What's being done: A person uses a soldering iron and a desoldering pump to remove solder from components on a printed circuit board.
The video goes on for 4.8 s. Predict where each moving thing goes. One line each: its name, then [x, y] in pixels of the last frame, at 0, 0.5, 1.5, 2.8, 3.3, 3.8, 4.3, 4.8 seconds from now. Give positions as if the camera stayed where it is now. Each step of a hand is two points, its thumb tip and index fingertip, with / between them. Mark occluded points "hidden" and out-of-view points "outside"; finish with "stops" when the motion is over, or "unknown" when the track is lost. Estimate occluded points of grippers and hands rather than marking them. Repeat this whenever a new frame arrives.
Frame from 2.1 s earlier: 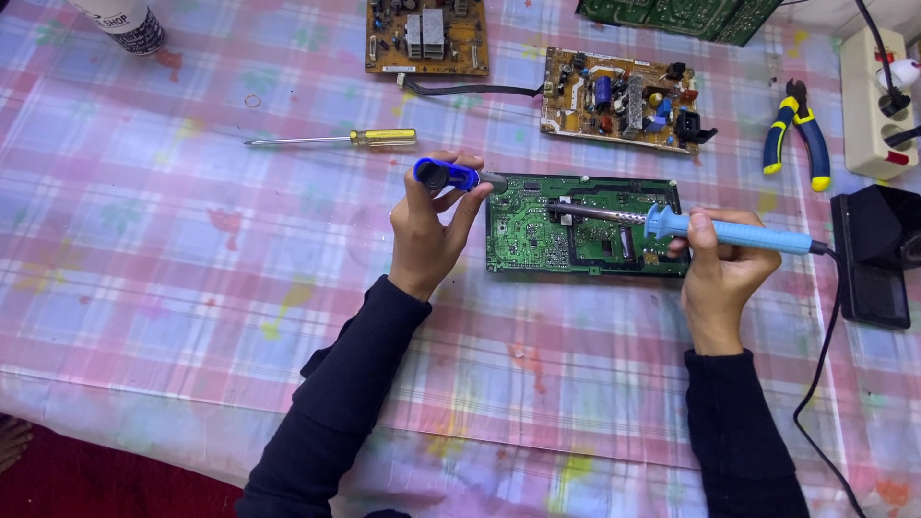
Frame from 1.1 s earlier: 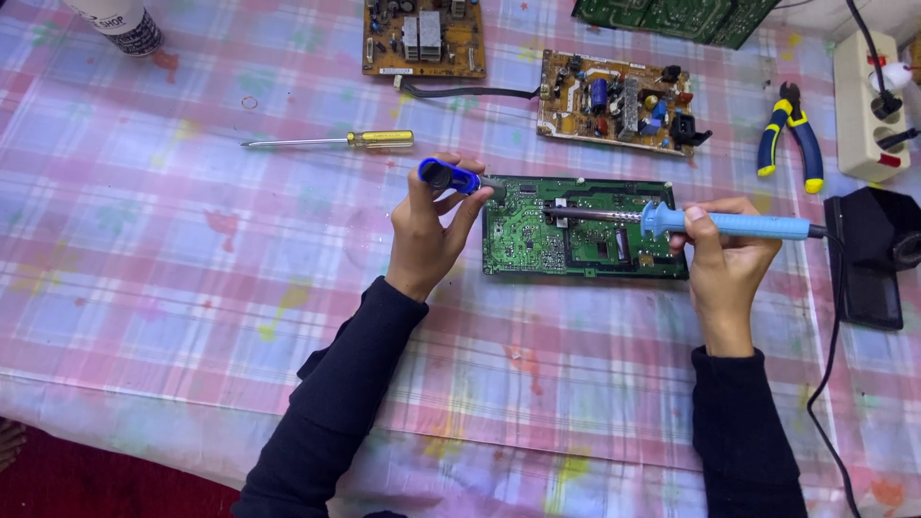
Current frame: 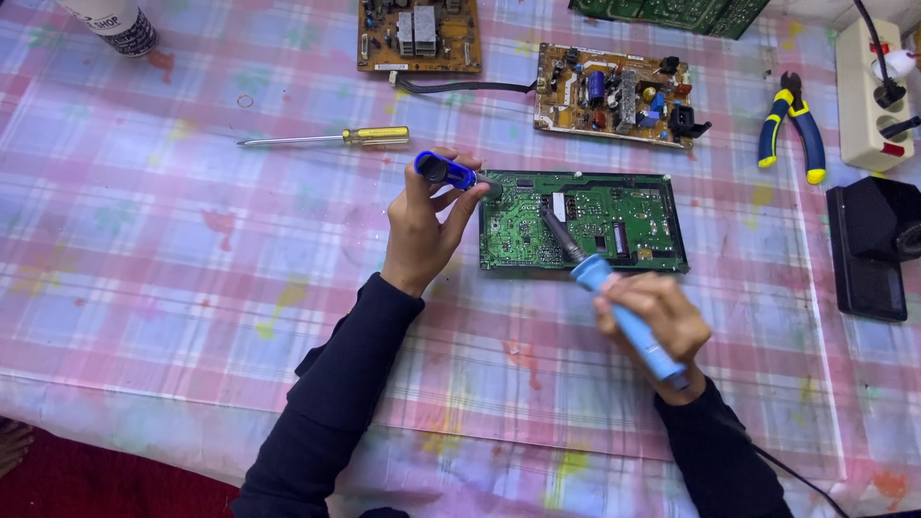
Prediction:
light blue soldering iron: [606, 286] [657, 255] [664, 248] [608, 137] [608, 139] [607, 139] [616, 133] [663, 172]
blue and grey desoldering pump: [455, 174] [454, 174] [454, 174] [420, 165] [449, 239] [428, 211] [416, 187] [438, 183]
left hand: [483, 186]/[453, 159] [483, 192]/[451, 160] [484, 192]/[452, 163] [449, 175]/[427, 142] [487, 272]/[449, 246] [425, 215]/[396, 211] [438, 186]/[423, 153] [467, 183]/[446, 167]
right hand: [601, 306]/[610, 300] [672, 249]/[674, 251] [684, 239]/[683, 244] [599, 135]/[610, 127] [601, 144]/[613, 124] [601, 145]/[608, 123] [605, 130]/[622, 120] [667, 155]/[677, 157]

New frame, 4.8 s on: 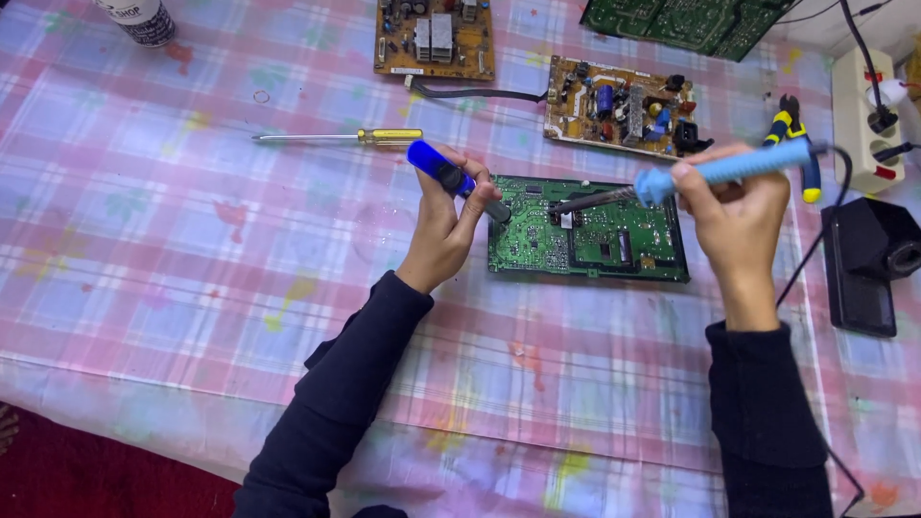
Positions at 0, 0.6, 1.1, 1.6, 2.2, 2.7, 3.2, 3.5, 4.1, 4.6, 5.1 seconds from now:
light blue soldering iron: [672, 181] [679, 226] [644, 157] [625, 146] [611, 137] [610, 141] [606, 133] [605, 136] [609, 141] stops
right hand: [676, 165]/[686, 167] [697, 212]/[701, 224] [641, 139]/[652, 143] [620, 154]/[622, 138] [606, 144]/[609, 127] [603, 152]/[608, 138] [597, 135]/[606, 129] [596, 138]/[605, 131] [600, 153]/[608, 139] [598, 153]/[609, 136] [606, 152]/[613, 138]

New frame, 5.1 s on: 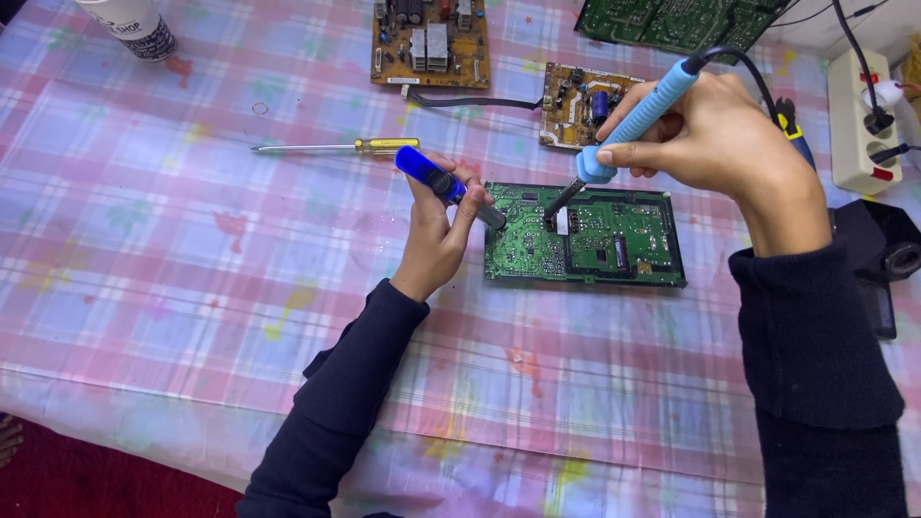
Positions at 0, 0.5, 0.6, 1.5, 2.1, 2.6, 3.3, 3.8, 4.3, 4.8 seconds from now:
light blue soldering iron: [607, 150] [644, 165] [660, 182] [666, 251] [658, 252] [662, 249] [661, 244] [662, 243] [663, 244] [634, 153]
blue and grey desoldering pump: [449, 189] [449, 187] [451, 187] [473, 206] [471, 205] [470, 204] [467, 199] [466, 199] stops
left hand: [476, 187]/[457, 173] [476, 187]/[457, 171] [477, 185]/[458, 169] [505, 213]/[486, 196] [500, 210]/[483, 194] [501, 210]/[482, 192] [498, 206]/[479, 188] [496, 204]/[477, 186] [497, 205]/[478, 187] [490, 199]/[474, 184]
right hand: [601, 159]/[608, 146] [640, 158]/[651, 156] [660, 176]/[671, 169] [671, 241]/[682, 242] [667, 243]/[676, 243] [672, 239]/[679, 241] [671, 229]/[675, 231] [672, 230]/[679, 232] [672, 229]/[679, 231] [628, 144]/[638, 144]

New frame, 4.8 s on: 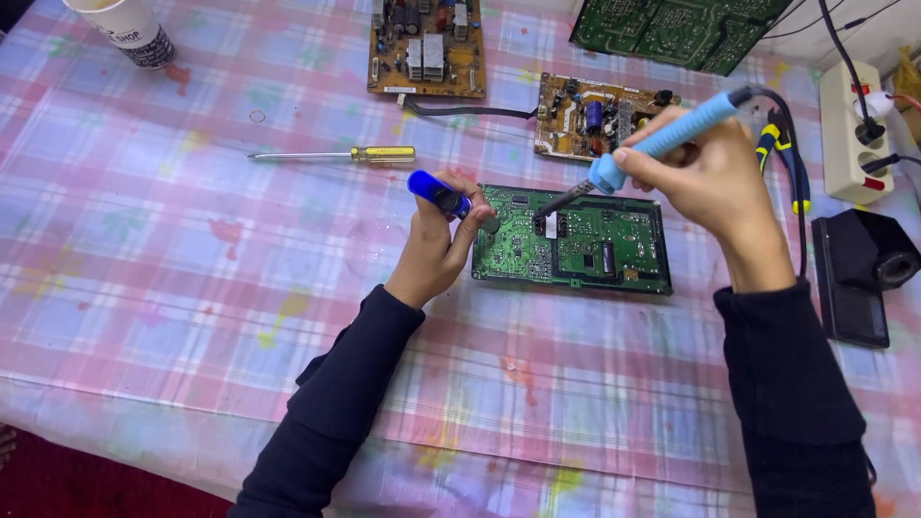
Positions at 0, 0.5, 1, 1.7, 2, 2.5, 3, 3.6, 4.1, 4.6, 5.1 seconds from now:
light blue soldering iron: [625, 163] [603, 155] [596, 145] [583, 155] [585, 148] [651, 238] [660, 248] [655, 245] [652, 243] [593, 163] [648, 256]
right hand: [618, 154]/[628, 154] [598, 166]/[600, 148] [585, 152]/[614, 144] [573, 170]/[572, 150] [572, 152]/[580, 145] [654, 228]/[660, 233] [668, 236]/[672, 240] [663, 231]/[667, 235] [661, 225]/[663, 234] [585, 151]/[592, 151] [658, 244]/[659, 246]

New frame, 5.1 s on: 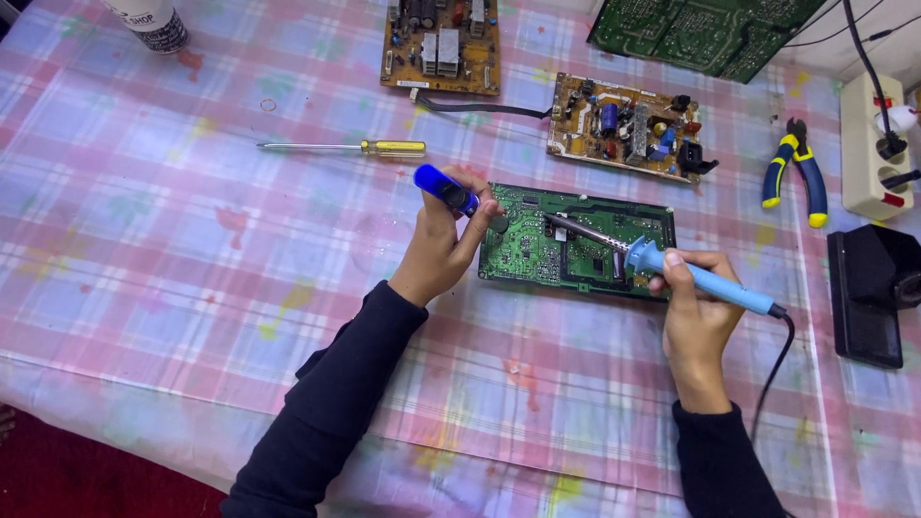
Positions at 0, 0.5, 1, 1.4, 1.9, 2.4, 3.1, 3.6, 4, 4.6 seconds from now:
light blue soldering iron: [661, 263] [671, 270] [670, 271] [669, 271] [668, 270] [666, 274] [631, 311] [624, 317] [626, 315] [643, 304]
blue and grey desoldering pump: [459, 199] [459, 198] [462, 198] [446, 184] [446, 185] [457, 196] [467, 200] [466, 200] [469, 199] [473, 204]
left hand: [490, 202]/[474, 184] [492, 205]/[473, 189] [491, 207]/[476, 189] [472, 185]/[442, 167] [474, 185]/[443, 169] [485, 198]/[454, 179] [490, 205]/[465, 187] [490, 206]/[465, 185] [492, 207]/[470, 186] [497, 211]/[472, 191]
right hand: [671, 251]/[672, 254] [689, 261]/[690, 269] [687, 260]/[688, 272] [686, 257]/[685, 264] [685, 257]/[683, 263] [678, 264]/[680, 272] [634, 305]/[642, 310] [619, 316]/[628, 319] [622, 315]/[629, 316] [644, 302]/[649, 296]

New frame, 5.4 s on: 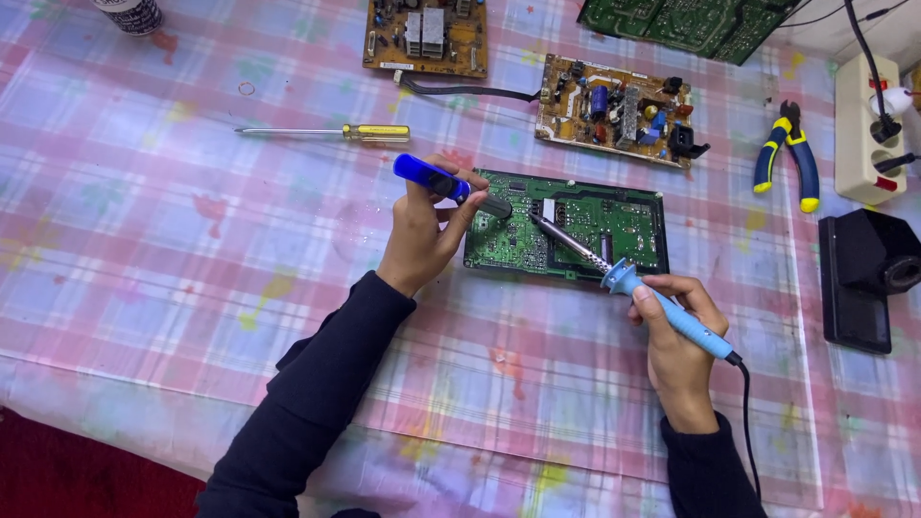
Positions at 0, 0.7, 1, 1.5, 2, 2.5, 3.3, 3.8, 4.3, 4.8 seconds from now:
light blue soldering iron: [635, 288] [638, 286] [634, 287] [634, 279] [619, 208] [607, 155] [659, 213] [642, 269] [646, 266] [655, 225]
left hand: [476, 196]/[452, 174] [477, 195]/[452, 174] [479, 196]/[453, 174] [478, 195]/[454, 173] [477, 199]/[456, 174] [482, 208]/[466, 186] [483, 207]/[462, 176] stops
right hand: [639, 287]/[648, 279] [643, 290]/[659, 283] [640, 293]/[655, 285] [642, 276]/[654, 271] [617, 186]/[632, 200] [603, 137]/[625, 164] [669, 198]/[665, 214] [656, 263]/[657, 259] [661, 261]/[661, 256] [664, 210]/[667, 218]

